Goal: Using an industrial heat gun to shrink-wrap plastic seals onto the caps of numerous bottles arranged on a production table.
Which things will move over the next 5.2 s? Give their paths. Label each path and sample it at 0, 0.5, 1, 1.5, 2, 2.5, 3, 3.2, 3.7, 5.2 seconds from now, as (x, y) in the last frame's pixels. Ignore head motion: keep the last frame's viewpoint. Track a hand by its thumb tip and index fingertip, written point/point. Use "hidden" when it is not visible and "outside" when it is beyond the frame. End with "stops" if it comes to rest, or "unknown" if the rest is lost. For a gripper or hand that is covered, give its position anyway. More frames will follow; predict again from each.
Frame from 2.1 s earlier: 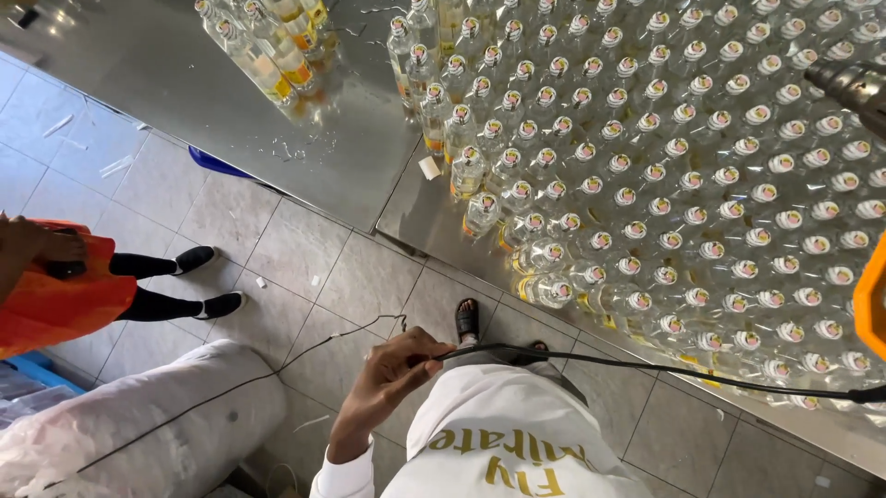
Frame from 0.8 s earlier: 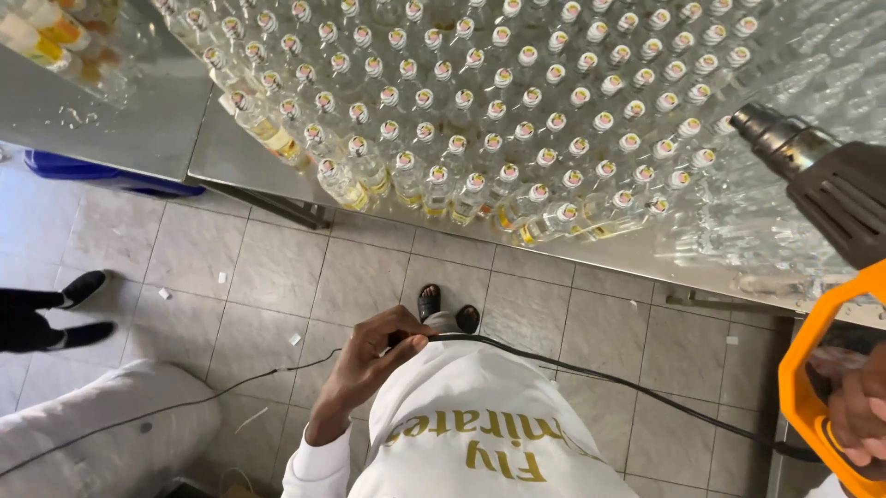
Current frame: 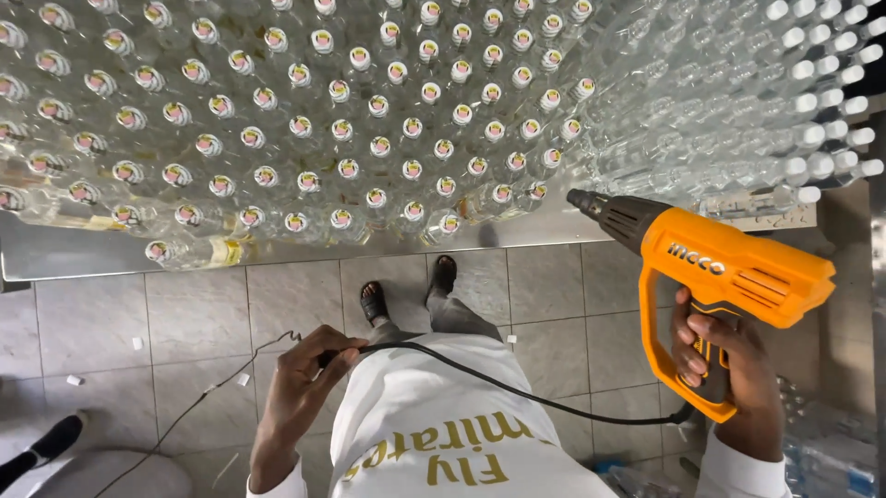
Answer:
orange heat gun: (713, 270) (686, 202) (638, 141) (571, 111) (501, 59) outside outside outside outside outside
black power cord: (485, 378) (533, 329) (500, 307) (436, 285) (397, 272) (349, 269) (303, 265) (297, 257) (297, 224) (262, 167)
left hand: (355, 355)/(367, 348) (402, 327)/(410, 323) (347, 331)/(358, 325) (288, 317)/(301, 310) (235, 327)/(253, 321) (176, 358)/(198, 346) (132, 369)/(159, 357) (119, 368)/(146, 356) (123, 358)/(150, 347) (153, 363)/(177, 347)
right hand: (694, 321)/(679, 303) (679, 250)/(660, 236) (632, 196)/(616, 188) (567, 166)/(553, 159) (500, 118)/(491, 114) (415, 63)/(412, 58) (357, 39)/(357, 34) (349, 25)/(352, 22) outside outside

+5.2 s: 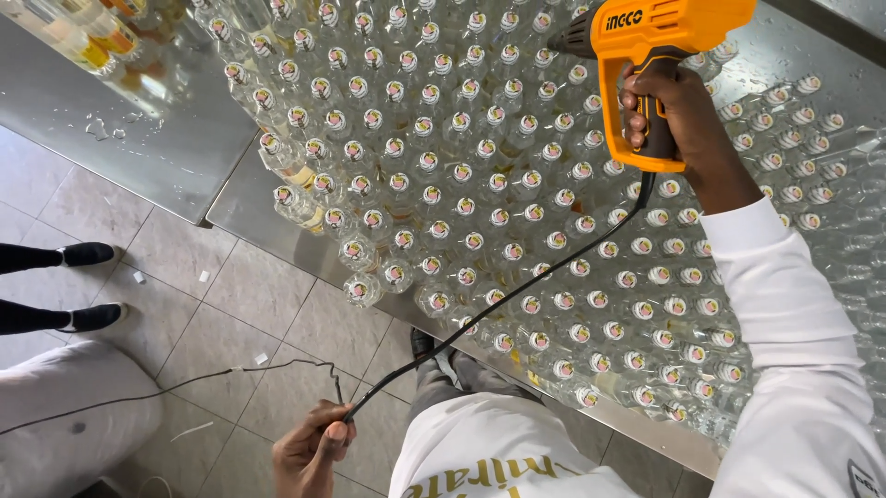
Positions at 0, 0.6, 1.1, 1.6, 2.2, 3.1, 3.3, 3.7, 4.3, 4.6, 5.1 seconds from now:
orange heat gun: (655, 30) (625, 8) outside outside outside outside outside outside outside outside outside
black power cord: (498, 303) (488, 266) (491, 237) (503, 235) (466, 222) (463, 207) (505, 259) (549, 357) outside outside outside
left hand: (341, 423)/(354, 410) (351, 421)/(361, 398) (371, 411)/(379, 381) (375, 410)/(382, 375) (358, 415)/(364, 385) (352, 406)/(369, 367) (340, 405)/(357, 378) (348, 396)/(365, 373) (489, 451)/(500, 425) outside/(584, 486) outside
right hand: (628, 83)/(625, 79) (615, 18)/(618, 19) outside outside outside outside outside (881, 196)/(856, 173) outside outside outside

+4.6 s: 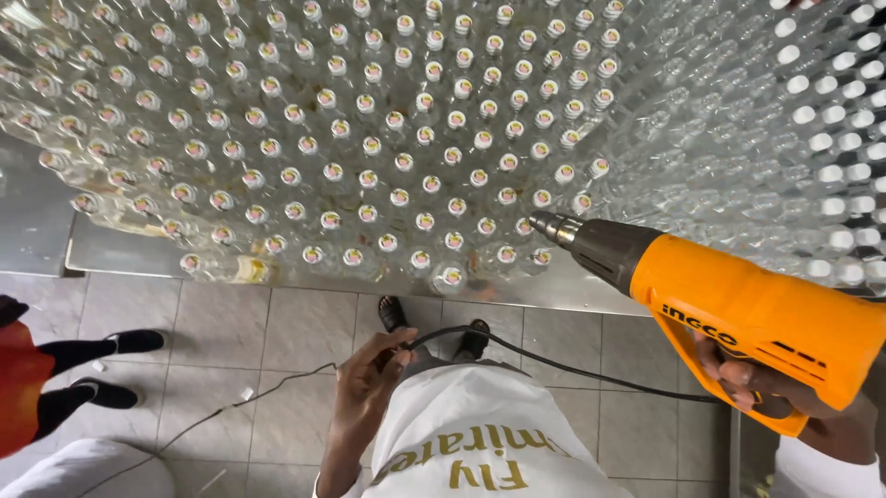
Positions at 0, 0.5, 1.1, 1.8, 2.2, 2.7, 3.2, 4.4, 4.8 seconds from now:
orange heat gun: (727, 311) (746, 310) (704, 268) (639, 200) (601, 181) (536, 148) (467, 96) outside outside
black power cord: (540, 360) (621, 389) (577, 365) (513, 324) (470, 333) (447, 330) (429, 309) (389, 257) (380, 244)
left hand: (405, 356)/(414, 336) (497, 385)/(500, 367) (460, 372)/(466, 354) (390, 338)/(398, 324) (321, 305)/(351, 325) (304, 297)/(330, 314) (291, 298)/(315, 317) (220, 337)/(253, 353) (220, 334)/(249, 352)
right hand: (735, 357)/(715, 335) (746, 356)/(726, 342) (699, 314)/(685, 303) (632, 244)/(622, 239) (587, 230)/(580, 220) (518, 198)/(514, 191) (459, 149)/(456, 144) (424, 11)/(423, 9) outside

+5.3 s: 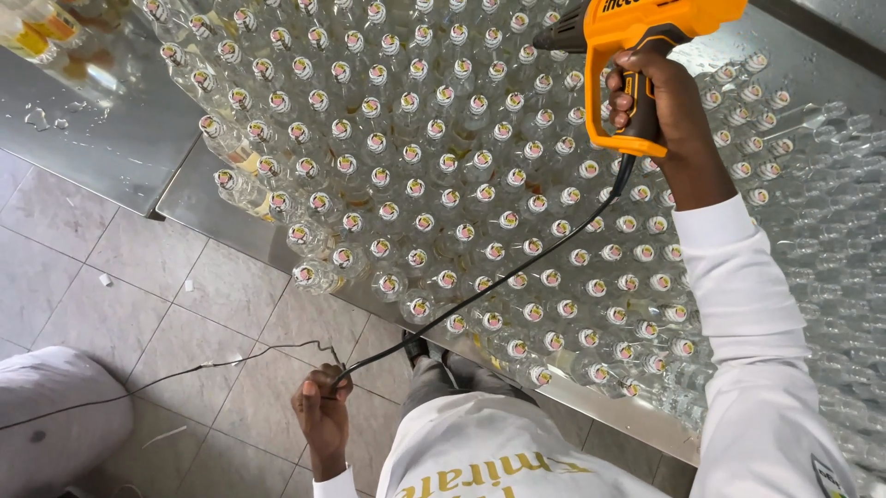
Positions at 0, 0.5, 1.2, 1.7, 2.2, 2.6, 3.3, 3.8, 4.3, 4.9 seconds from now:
orange heat gun: (644, 28) outside outside outside outside outside outside (826, 457) (796, 366) (778, 276)
black power cord: (485, 290) (451, 244) (401, 157) (427, 201) (540, 392) outside outside (660, 491) (623, 456) (621, 428)
left hand: (310, 383)/(336, 398) (266, 354)/(301, 346) (246, 322)/(269, 303) (254, 318)/(282, 307) (396, 356)/(412, 355) (536, 434)/(543, 428) (587, 484)/(590, 469) (551, 453)/(556, 440) (499, 426)/(507, 419) (483, 420)/(491, 412)
right hand: (621, 60)/(622, 65) (587, 6)/(587, 14) outside outside (831, 423)/(823, 442) outside outside (802, 483)/(804, 496) (776, 396)/(759, 394) (763, 306)/(751, 312)

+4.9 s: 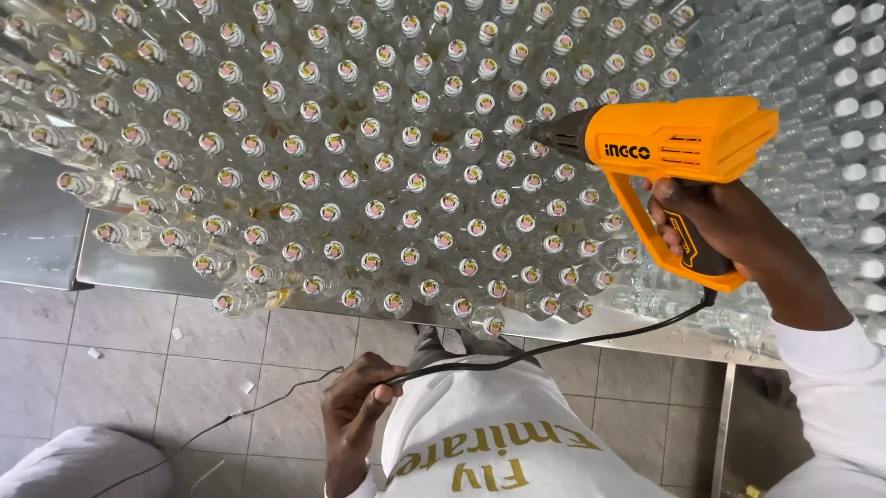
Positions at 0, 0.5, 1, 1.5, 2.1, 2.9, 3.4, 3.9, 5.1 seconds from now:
orange heat gun: (660, 148) (636, 86) (587, 44) outside outside outside outside outside (813, 361)
black power cord: (533, 351) (510, 317) (489, 303) (483, 298) (477, 266) (441, 226) (406, 194) (379, 171) (586, 431)
left hand: (389, 386)/(404, 374) (330, 332)/(361, 350) (313, 340)/(348, 353) (323, 332)/(353, 351) (340, 346)/(355, 377) (325, 337)/(339, 367) (305, 341)/(322, 369) (303, 338)/(320, 357) (439, 385)/(450, 406)
right hand: (652, 185)/(646, 194) (629, 122)/(619, 140) (572, 77)/(572, 102) (550, 17)/(552, 48) outside outside outside outside (809, 413)/(776, 390)

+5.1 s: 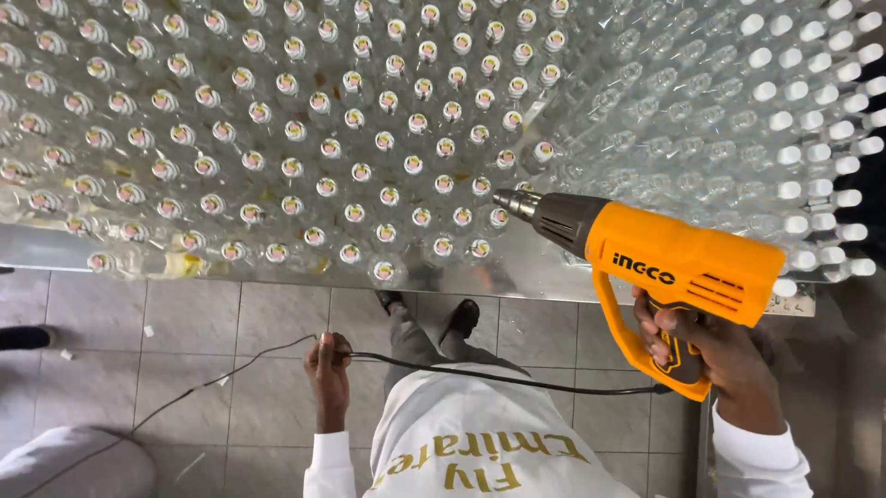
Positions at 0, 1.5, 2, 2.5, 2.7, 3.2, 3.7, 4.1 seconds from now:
orange heat gun: (664, 263) (710, 218) (686, 211) (619, 149) (603, 125) (502, 49) outside outside
black power cord: (485, 375) (486, 368) (497, 370) (476, 335) (464, 328) (432, 312) (426, 280) (422, 260)
left hand: (326, 336)/(342, 358) (304, 334)/(328, 352) (308, 356)/(336, 371) (310, 337)/(340, 349) (310, 319)/(336, 334) (285, 309)/(306, 328) (277, 302)/(297, 322) (274, 306)/(297, 326)
right hand: (659, 317)/(635, 301) (704, 263)/(670, 242) (688, 258)/(647, 239) (621, 194)/(588, 183) (598, 174)/(568, 164) (500, 94)/(479, 92) (434, 31)/(422, 35) outside

